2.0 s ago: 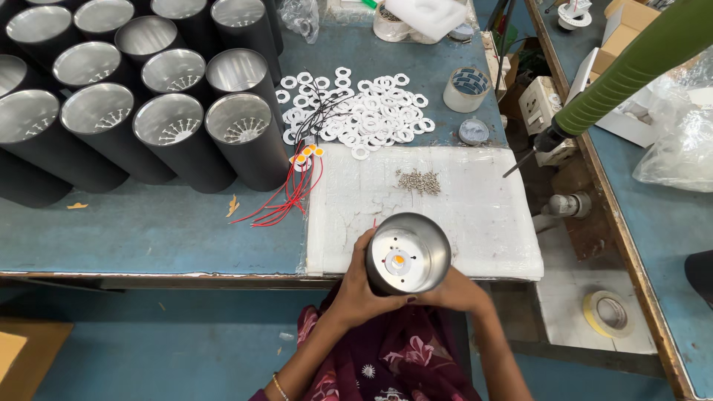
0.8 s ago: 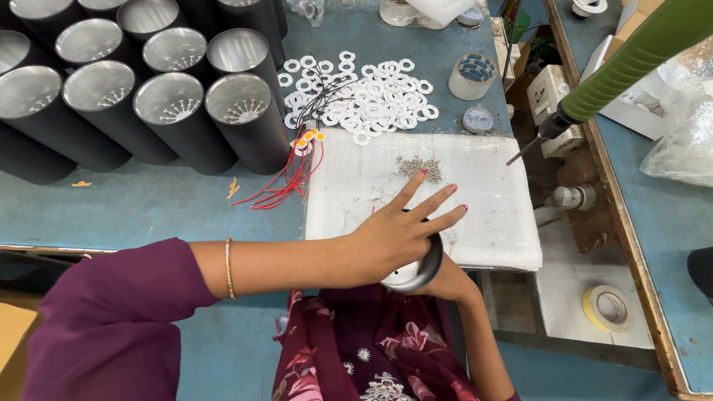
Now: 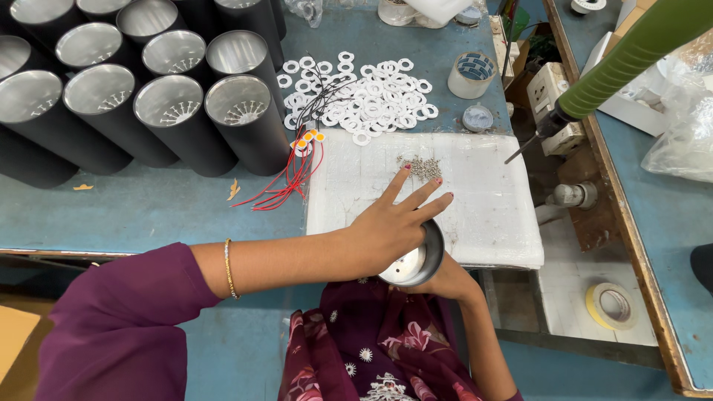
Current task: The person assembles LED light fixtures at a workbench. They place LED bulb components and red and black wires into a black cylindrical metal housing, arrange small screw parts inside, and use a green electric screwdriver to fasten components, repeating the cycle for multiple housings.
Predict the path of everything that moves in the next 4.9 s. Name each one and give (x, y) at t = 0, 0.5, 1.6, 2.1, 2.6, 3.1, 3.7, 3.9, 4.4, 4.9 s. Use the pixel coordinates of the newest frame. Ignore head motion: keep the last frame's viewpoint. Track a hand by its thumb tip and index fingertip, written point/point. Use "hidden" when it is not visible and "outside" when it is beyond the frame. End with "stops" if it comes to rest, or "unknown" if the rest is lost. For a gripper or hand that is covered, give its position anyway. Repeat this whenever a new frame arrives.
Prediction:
black cylindrical metal housing: (413, 256) (414, 255) (414, 247) (415, 239) (412, 232) (409, 233) (411, 239) (410, 240) (409, 244) (411, 249)
green electric screwdriver: (624, 61) (624, 61) (624, 61) (624, 61) (624, 61) (624, 61) (624, 61) (624, 61) outside (692, 136)
left hand: (399, 243)/(405, 233) (400, 241)/(401, 234) (408, 225)/(407, 226) (399, 219)/(399, 221) (395, 216)/(399, 217) (396, 224)/(405, 220) (395, 230)/(405, 227) (393, 234)/(404, 230) stops
right hand: (397, 290)/(402, 230) (398, 288)/(401, 234) (402, 284)/(400, 231) (405, 279)/(399, 222) (453, 188)/(447, 173) (445, 180)/(451, 175) (506, 161)/(505, 159) (520, 163)/(528, 166) (546, 171)/(598, 121) (695, 123)/(695, 117)

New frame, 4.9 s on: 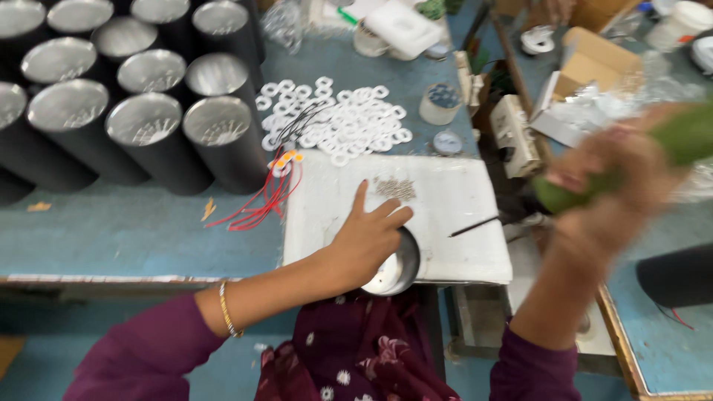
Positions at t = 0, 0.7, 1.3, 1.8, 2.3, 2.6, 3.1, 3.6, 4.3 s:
black cylindrical metal housing: (390, 265) (393, 260) (392, 258) (392, 265) (377, 252) (385, 231) stops
green electric screwdriver: (624, 162) (454, 227) (427, 215) (450, 207) (696, 183) (671, 160) (661, 178) (635, 195) (638, 226)
left hand: (376, 252)/(382, 249) (371, 248)/(375, 243) (372, 246)/(375, 243) (377, 249)/(378, 250) (356, 234)/(376, 230) (371, 201)/(398, 200) (414, 183)/(420, 170) (411, 175)/(410, 171) (381, 320)/(384, 320)
right hand: (626, 151)/(626, 146) (457, 219)/(479, 206) (419, 210)/(441, 204) (422, 208)/(440, 205) (633, 177)/(638, 180) (562, 175)/(575, 171) (553, 192)/(567, 189) (538, 205)/(549, 202) (549, 239)/(557, 227)

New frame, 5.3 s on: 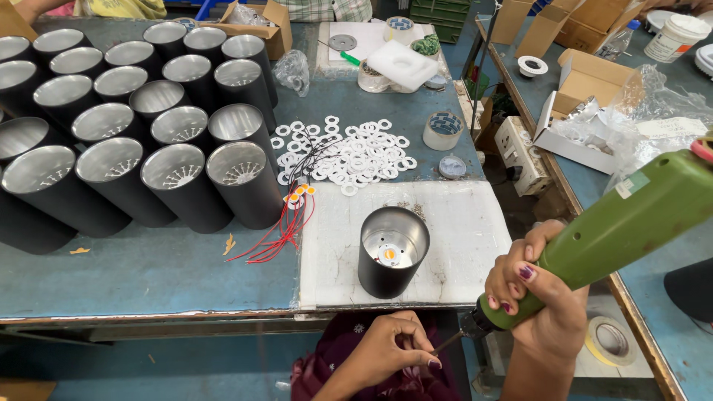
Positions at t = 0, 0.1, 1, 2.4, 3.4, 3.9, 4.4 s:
black cylindrical metal housing: (392, 252) (392, 252) (399, 253) (407, 255) (416, 261) (414, 263) (402, 256)
green electric screwdriver: (596, 237) (596, 237) (596, 217) (533, 193) (534, 199) (532, 181) (520, 156)
left hand: (435, 362)/(427, 356) (437, 361)/(432, 352) (420, 295)/(361, 217) (404, 280)/(401, 236) (398, 247)/(403, 243) (400, 248)/(403, 246) (383, 236)/(404, 204)
right hand: (529, 268)/(532, 253) (530, 269)/(533, 255) (647, 184)/(630, 185) (458, 180)/(476, 173) (444, 186)/(464, 185) (443, 185)/(458, 182) (427, 176)/(442, 166)

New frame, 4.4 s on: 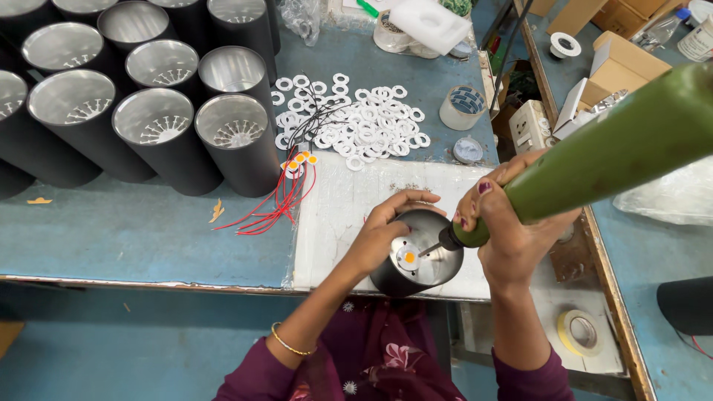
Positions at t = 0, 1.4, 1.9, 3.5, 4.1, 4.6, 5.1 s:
black cylindrical metal housing: (417, 253) (414, 325) (371, 295) outside outside hidden hidden
black cylindrical metal housing: (238, 145) (238, 145) (238, 145) (238, 145) (238, 145) (238, 145) (243, 166)
green electric screwdriver: (585, 165) (592, 211) (545, 201) (668, 138) stops
left hand: (405, 235)/(434, 201) (399, 257)/(416, 240) (394, 245)/(403, 235) outside (347, 289)/(352, 266) (274, 229)/(223, 193) (252, 217)/(219, 218)
right hand: (490, 186)/(512, 176) (467, 234)/(489, 224) (428, 219)/(449, 216) (653, 395)/outside outside unknown

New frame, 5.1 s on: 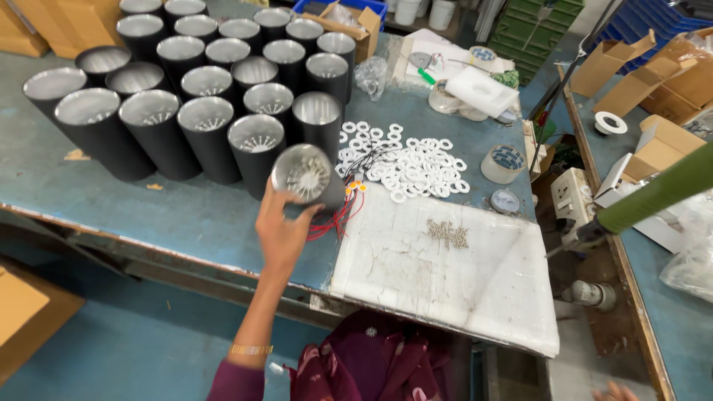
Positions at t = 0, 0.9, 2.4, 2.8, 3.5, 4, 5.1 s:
black cylindrical metal housing: (309, 180) (440, 295) (454, 254) (454, 254) (449, 254) (449, 258) (448, 265)
LED chip with red and black wires: hidden hidden (455, 238) (491, 195) (444, 255) (437, 264) (449, 269)
left hand: (318, 204)/(296, 199) (389, 280)/(404, 286) (385, 246)/(382, 231) (410, 197)/(415, 197) (427, 236)/(433, 223) (425, 241)/(431, 229) (425, 248)/(424, 248)

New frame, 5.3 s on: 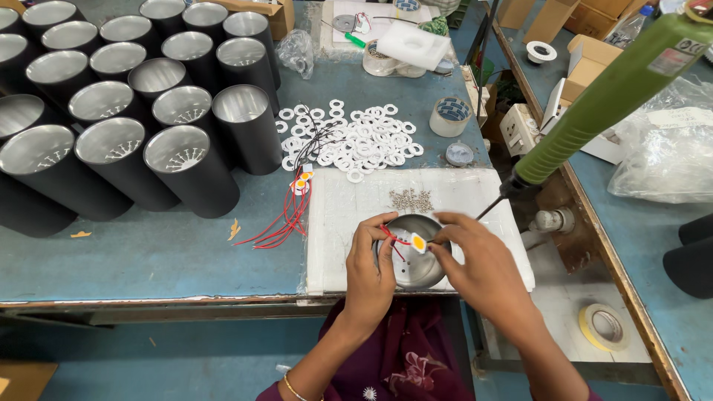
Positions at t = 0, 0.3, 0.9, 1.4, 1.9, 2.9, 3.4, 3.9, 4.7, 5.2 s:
black cylindrical metal housing: (414, 253) (410, 254) (411, 250) (410, 253) (402, 251) (403, 253) (399, 240) stops
LED chip with red and black wires: (418, 242) (422, 254) (410, 252) (405, 250) (413, 265) (422, 240) (412, 229) (409, 225) (393, 214) (398, 213)
left hand: (389, 236)/(387, 237) (387, 239)/(386, 235) (389, 238)/(395, 228) (398, 236)/(398, 230) (379, 250)/(382, 245) (393, 233)/(400, 229) (382, 231)/(385, 222) (383, 233)/(384, 227) (391, 218)/(392, 209) (392, 218)/(394, 211)
right hand: (435, 250)/(438, 244) (430, 251)/(425, 244) (429, 246)/(426, 238) (426, 247)/(423, 238) (420, 252)/(419, 245) (422, 254)/(427, 249) (422, 242)/(420, 237) (421, 235)/(416, 229) (457, 173)/(444, 165) (470, 160)/(473, 157)

